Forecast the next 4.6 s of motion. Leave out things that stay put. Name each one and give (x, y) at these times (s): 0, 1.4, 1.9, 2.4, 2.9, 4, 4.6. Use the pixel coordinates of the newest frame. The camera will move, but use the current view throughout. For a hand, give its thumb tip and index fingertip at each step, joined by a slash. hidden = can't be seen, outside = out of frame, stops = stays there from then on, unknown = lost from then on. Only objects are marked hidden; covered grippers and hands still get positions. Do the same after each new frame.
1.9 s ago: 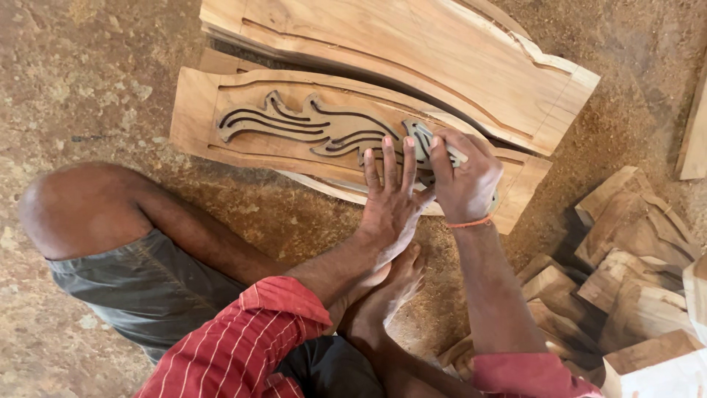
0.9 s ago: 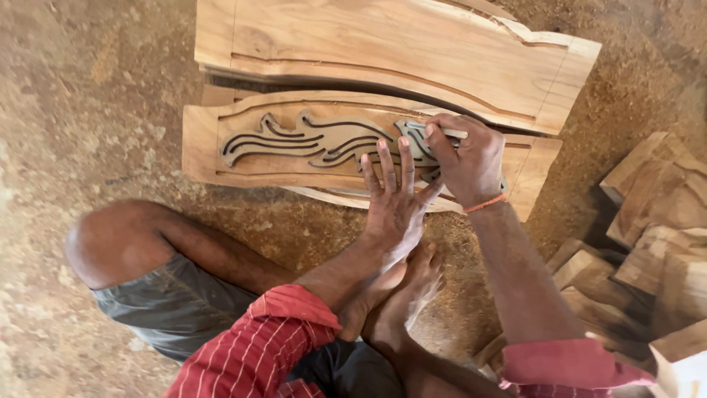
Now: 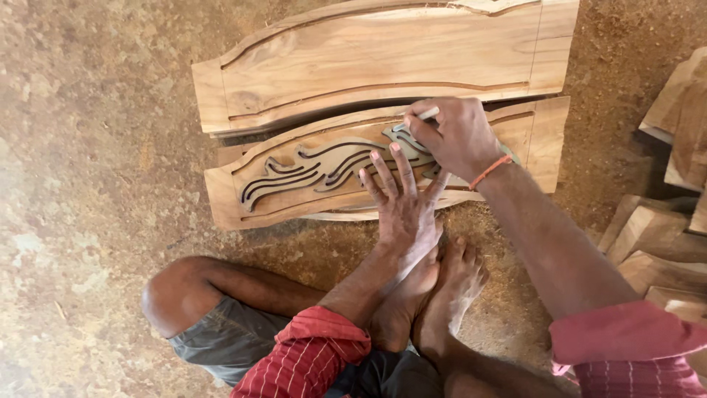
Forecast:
white pen: (418, 118) (424, 117) (429, 120) (425, 124) (434, 124) (444, 158) (444, 168)
left hand: (436, 209)/(455, 152) (434, 213)/(451, 159) (433, 204)/(454, 153) (433, 213)/(449, 162) (429, 205)/(453, 157) (426, 226)/(441, 178) (431, 233)/(438, 194)
right hand: (409, 122)/(411, 115) (410, 113)/(410, 110) (411, 111)/(409, 108) (405, 111)/(404, 109) (425, 122)/(426, 115) (435, 151)/(432, 149) (434, 167)/(434, 162)

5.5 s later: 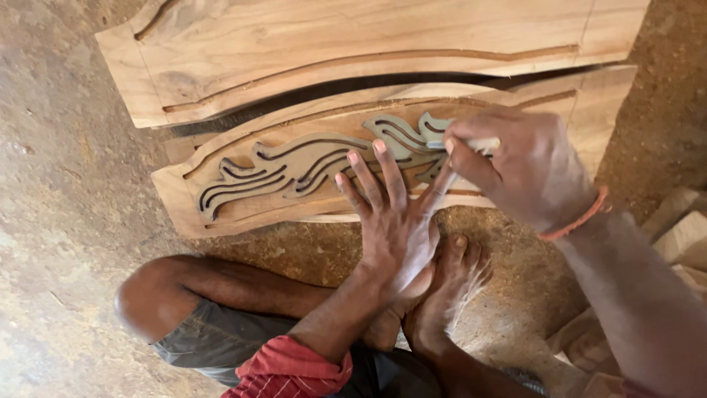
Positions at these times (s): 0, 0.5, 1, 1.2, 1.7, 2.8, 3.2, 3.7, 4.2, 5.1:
white pen: (464, 144) (469, 127) (459, 114) (450, 121) (431, 124) (458, 137) (499, 144) (481, 148) (476, 157) (440, 157)
left hand: (428, 214)/(451, 161) (420, 206)/(448, 153) (418, 206)/(447, 147) (418, 205)/(446, 146) (418, 198)/(449, 143) (419, 191)/(460, 140) (428, 195)/(461, 144) (430, 191)/(464, 140) (419, 194)/(458, 145) (439, 196)/(441, 145)
right hand: (455, 139)/(455, 136) (457, 121)/(458, 113) (450, 114)/(461, 123) (437, 122)/(446, 123) (439, 130)/(464, 144) (445, 141)/(456, 123) (487, 136)/(495, 142) (464, 143)/(470, 138) (464, 149)/(464, 146) (432, 156)/(431, 148)

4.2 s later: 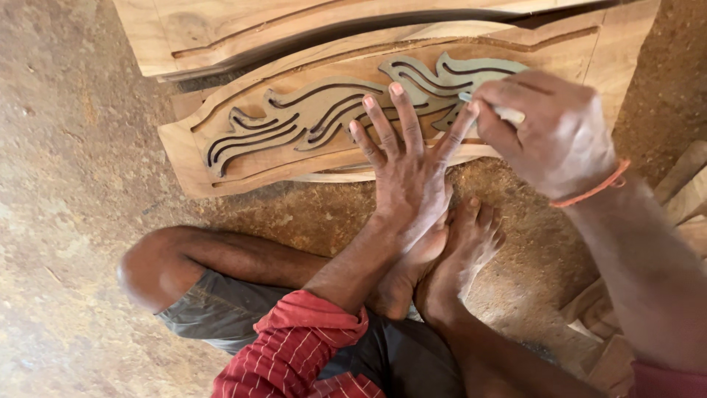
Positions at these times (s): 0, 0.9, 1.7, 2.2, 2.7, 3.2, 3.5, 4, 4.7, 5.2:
white pen: (493, 107) (455, 111) (447, 101) (446, 92) (464, 69) (457, 84) (455, 75) (459, 82) (445, 79) (442, 76)
left hand: (428, 161)/(470, 105) (449, 163)/(452, 109) (450, 164)/(451, 108) (456, 163)/(466, 102) (442, 165)/(479, 105) (453, 166)/(473, 110) (446, 160)/(476, 108) (456, 171)/(471, 115) (461, 165)/(470, 114) (464, 166)/(473, 105)
right hand: (480, 99)/(480, 97) (447, 110)/(446, 101) (437, 97)/(435, 85) (437, 89)/(436, 78) (460, 61)/(448, 65) (450, 71)/(440, 72) (449, 61)/(439, 63) (453, 73)/(441, 73) (432, 72)/(426, 65) (435, 60)/(430, 62)

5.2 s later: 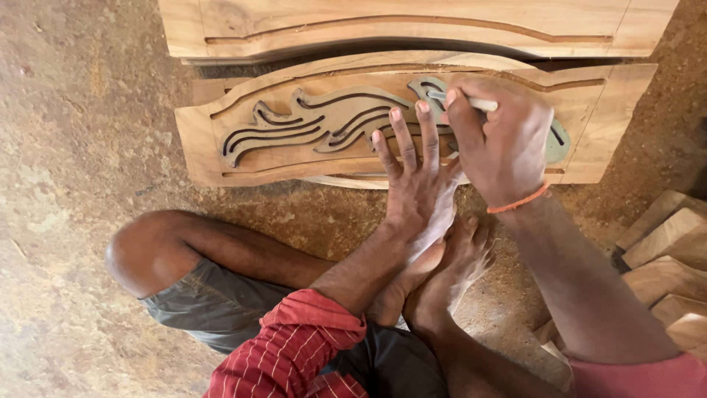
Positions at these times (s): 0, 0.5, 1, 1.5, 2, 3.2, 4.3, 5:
white pen: (462, 101) (469, 97) (478, 101) (494, 118) (513, 117) (505, 106) (498, 137) (612, 184)
left hand: (464, 186)/(480, 131) (454, 183)/(487, 130) (450, 181)/(490, 126) (445, 177)/(490, 126) (432, 168)/(495, 116) (436, 163)/(501, 106) (436, 164)/(495, 111) (431, 178)/(492, 133)
right hand: (458, 85)/(452, 86) (463, 86)/(456, 88) (473, 92)/(465, 89) (487, 107)/(480, 113) (507, 109)/(499, 112) (495, 103)/(494, 114) (483, 125)/(492, 121) (607, 171)/(589, 176)

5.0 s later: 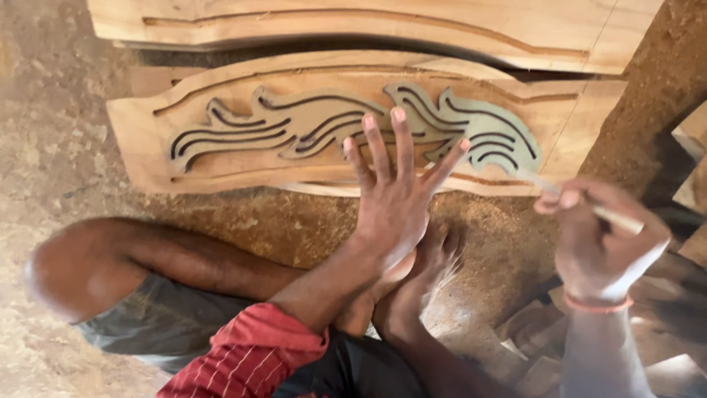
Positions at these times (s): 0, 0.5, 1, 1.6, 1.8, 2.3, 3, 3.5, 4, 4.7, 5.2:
white pen: (579, 200) (589, 224) (623, 208) (602, 228) (593, 222) (584, 238) (465, 214) (678, 269) (635, 119) (495, 155) (453, 155)
left hand: (403, 181)/(465, 139) (425, 221)/(455, 162) (252, 274)/(232, 242) (87, 275)/(66, 255) (89, 271)/(64, 254) (94, 262)/(72, 246) (101, 250)/(70, 233) (119, 208)/(100, 192) (268, 156)/(253, 136) (391, 166)/(399, 122) (368, 145)/(391, 100)
right hand: (575, 187)/(557, 191) (588, 218)/(582, 214) (539, 208)/(518, 198) (435, 228)/(431, 224) (441, 219)/(438, 215) (601, 229)/(603, 228) (472, 205)/(456, 209) (667, 258)/(657, 243) (623, 113)/(616, 101) (484, 146)/(481, 142) (442, 141)/(438, 138)

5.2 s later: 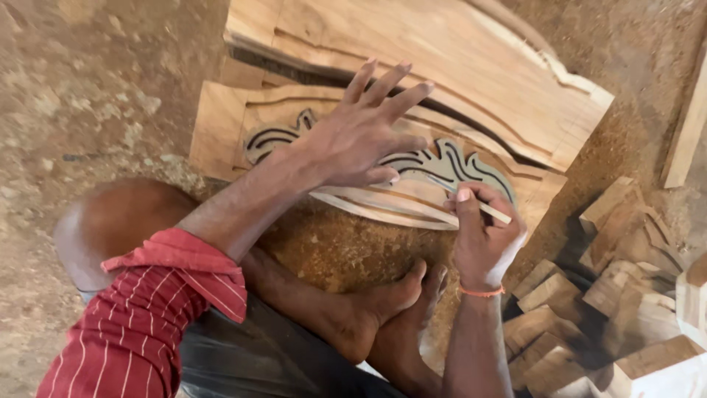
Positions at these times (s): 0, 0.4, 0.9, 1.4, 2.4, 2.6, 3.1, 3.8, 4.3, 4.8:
white pen: (471, 201) (457, 196) (447, 194) (443, 193) (459, 190) (458, 192) (462, 193) (468, 203) (477, 206) (459, 201)
left hand: (393, 181)/(422, 150) (389, 181)/(420, 157) (398, 176)/(412, 156) (400, 179)/(417, 158) (398, 181)/(419, 158) (399, 182)/(417, 158) (399, 180)/(416, 157) (400, 184)/(418, 155) (399, 185)/(419, 158) (404, 188)/(394, 160)
right hand: (465, 189)/(459, 187) (453, 189)/(449, 188) (439, 185)/(438, 185) (437, 184)/(434, 184) (453, 182)/(450, 181) (455, 184)/(452, 183) (458, 187)/(457, 186) (464, 193)/(462, 191) (475, 193)/(469, 193) (455, 191)/(450, 189)

